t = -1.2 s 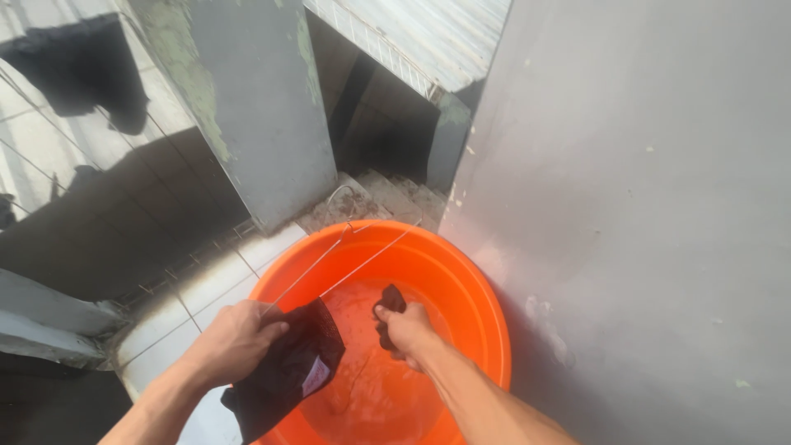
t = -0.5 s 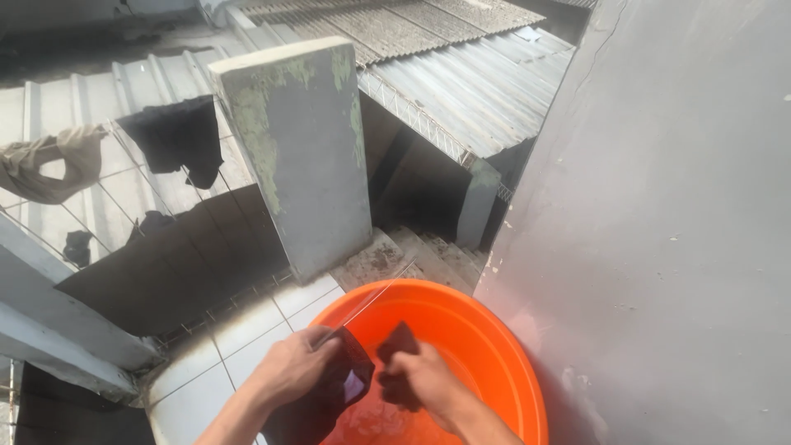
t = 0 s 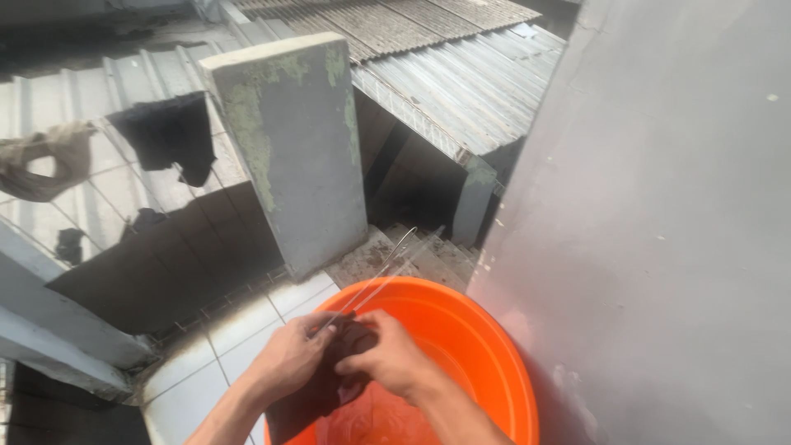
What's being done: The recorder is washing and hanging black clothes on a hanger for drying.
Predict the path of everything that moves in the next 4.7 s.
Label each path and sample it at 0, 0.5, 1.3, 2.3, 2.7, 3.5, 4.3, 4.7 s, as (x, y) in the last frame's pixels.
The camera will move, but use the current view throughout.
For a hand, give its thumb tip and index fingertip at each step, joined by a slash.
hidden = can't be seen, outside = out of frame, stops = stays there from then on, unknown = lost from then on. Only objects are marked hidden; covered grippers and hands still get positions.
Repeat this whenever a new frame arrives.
wire clothes hanger: (374, 282) (374, 261) (346, 224) (388, 266) (398, 261) (384, 245) (384, 242) (351, 239)
black cloth with white label: (315, 396) (328, 382) (308, 350) (300, 372) (304, 375) (298, 352) (291, 361) (254, 351)
small black sock: hidden hidden (416, 305) (416, 310) (407, 300) hidden (409, 265) (431, 282)
small black sock: hidden hidden (323, 271) (344, 302) (346, 306) (335, 289) (338, 272) (378, 281)
left hand: (338, 324)/(341, 320) (333, 316)/(347, 316) (312, 288)/(324, 294) (331, 313)/(340, 322) (334, 316)/(342, 325) (325, 296)/(327, 315) (330, 308)/(323, 308) (286, 306)/(301, 295)
right hand: (341, 362)/(346, 329) (361, 312)/(357, 315) (420, 276)/(399, 290) (395, 267)/(388, 270) (397, 271)/(399, 267) (371, 284)/(395, 271) (352, 271)/(350, 272) (427, 234)/(416, 234)

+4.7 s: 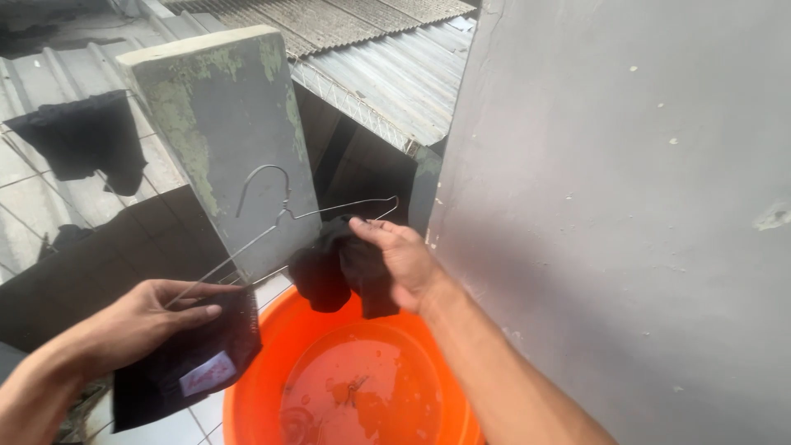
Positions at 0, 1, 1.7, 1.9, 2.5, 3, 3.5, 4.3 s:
wire clothes hanger: (287, 235) (304, 234) (306, 230) (318, 239) (304, 239) (306, 240) (268, 217) (246, 234)
black cloth with white label: (188, 358) (183, 356) (201, 346) (200, 348) (191, 352) (185, 355) (149, 344) (126, 342)
small black sock: (368, 269) (383, 259) (382, 253) (383, 270) (395, 260) (393, 263) (377, 249) (356, 245)
small black sock: (319, 274) (325, 274) (342, 273) (338, 283) (334, 279) (335, 287) (313, 272) (287, 263)
left hand: (220, 308)/(237, 296) (224, 306)/(242, 293) (238, 296)/(253, 287) (240, 299)/(255, 290) (231, 305)/(247, 295) (226, 307)/(245, 296) (190, 290)/(210, 280) (165, 298)/(192, 275)
right hand: (359, 223)/(350, 224) (371, 229)/(376, 222) (388, 223)/(415, 211) (387, 235)/(410, 243) (400, 232)/(400, 234) (410, 232)/(413, 231) (381, 245)/(371, 233) (370, 273)/(386, 252)

